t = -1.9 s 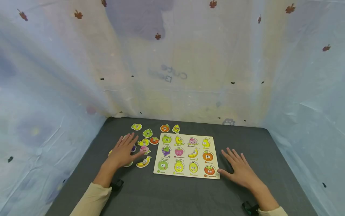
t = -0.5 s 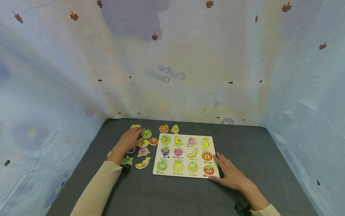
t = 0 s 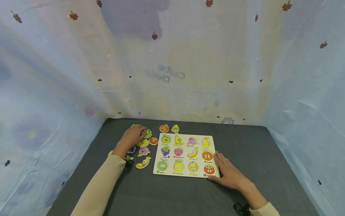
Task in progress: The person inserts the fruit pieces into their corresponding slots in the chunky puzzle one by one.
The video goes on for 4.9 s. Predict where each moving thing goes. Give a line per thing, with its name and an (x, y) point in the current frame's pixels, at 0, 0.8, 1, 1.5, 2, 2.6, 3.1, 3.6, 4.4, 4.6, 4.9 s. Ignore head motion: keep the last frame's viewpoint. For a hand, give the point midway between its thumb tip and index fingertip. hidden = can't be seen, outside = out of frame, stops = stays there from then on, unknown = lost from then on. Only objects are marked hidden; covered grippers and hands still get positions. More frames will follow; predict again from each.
green apple puzzle piece: (147, 134) (147, 133) (147, 133) (148, 134) (149, 133) (151, 133) (155, 133) (160, 134) (166, 138) stops
left hand: (144, 132) (145, 134) (145, 134) (145, 134) (145, 134) (147, 132) (151, 133) (156, 134) (163, 137) stops

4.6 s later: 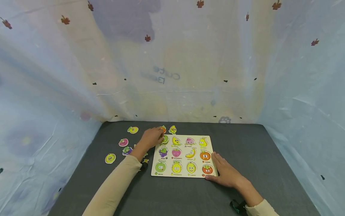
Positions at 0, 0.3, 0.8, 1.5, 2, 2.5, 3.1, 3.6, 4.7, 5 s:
left hand: (161, 139) (161, 139) (162, 141) (162, 141) (164, 139) (167, 136) (169, 132) stops

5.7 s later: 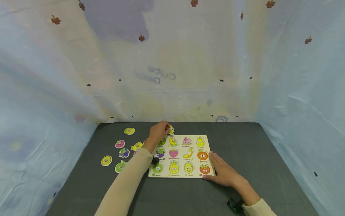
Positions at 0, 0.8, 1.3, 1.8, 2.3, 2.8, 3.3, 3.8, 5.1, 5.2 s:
yellow mango puzzle piece: (171, 130) (172, 136) (173, 139) stops
left hand: (168, 130) (169, 135) (170, 138) (170, 141) (170, 141) (170, 142) (170, 142) (171, 142) (154, 144) (152, 144)

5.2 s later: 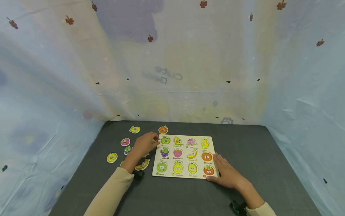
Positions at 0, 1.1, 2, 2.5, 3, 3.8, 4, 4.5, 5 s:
pink peach puzzle piece: (142, 153) (142, 153) (143, 153) (144, 153) (144, 153) (145, 150) (148, 149) (154, 146) (162, 144)
left hand: (157, 143) (141, 149) (139, 154) (139, 154) (140, 154) (141, 151) (144, 150) (151, 147) (160, 145)

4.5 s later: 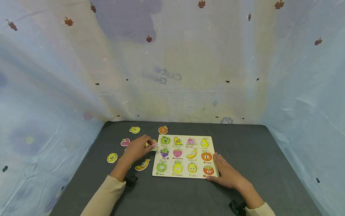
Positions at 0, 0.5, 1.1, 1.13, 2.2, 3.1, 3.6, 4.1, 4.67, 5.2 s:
pink peach puzzle piece: (154, 146) (161, 144) (169, 143) (169, 143) (179, 143) (186, 142) (190, 141) (191, 142) stops
left hand: (151, 147) (160, 145) (167, 144) (167, 144) (177, 143) (183, 142) (186, 142) (189, 141) stops

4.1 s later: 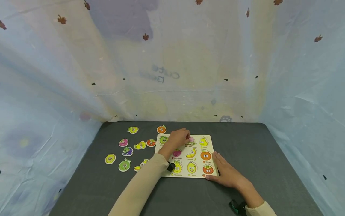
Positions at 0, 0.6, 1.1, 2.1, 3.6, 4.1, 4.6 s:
left hand: (188, 141) (189, 141) (188, 141) (187, 141) (165, 140) (154, 141) (146, 142)

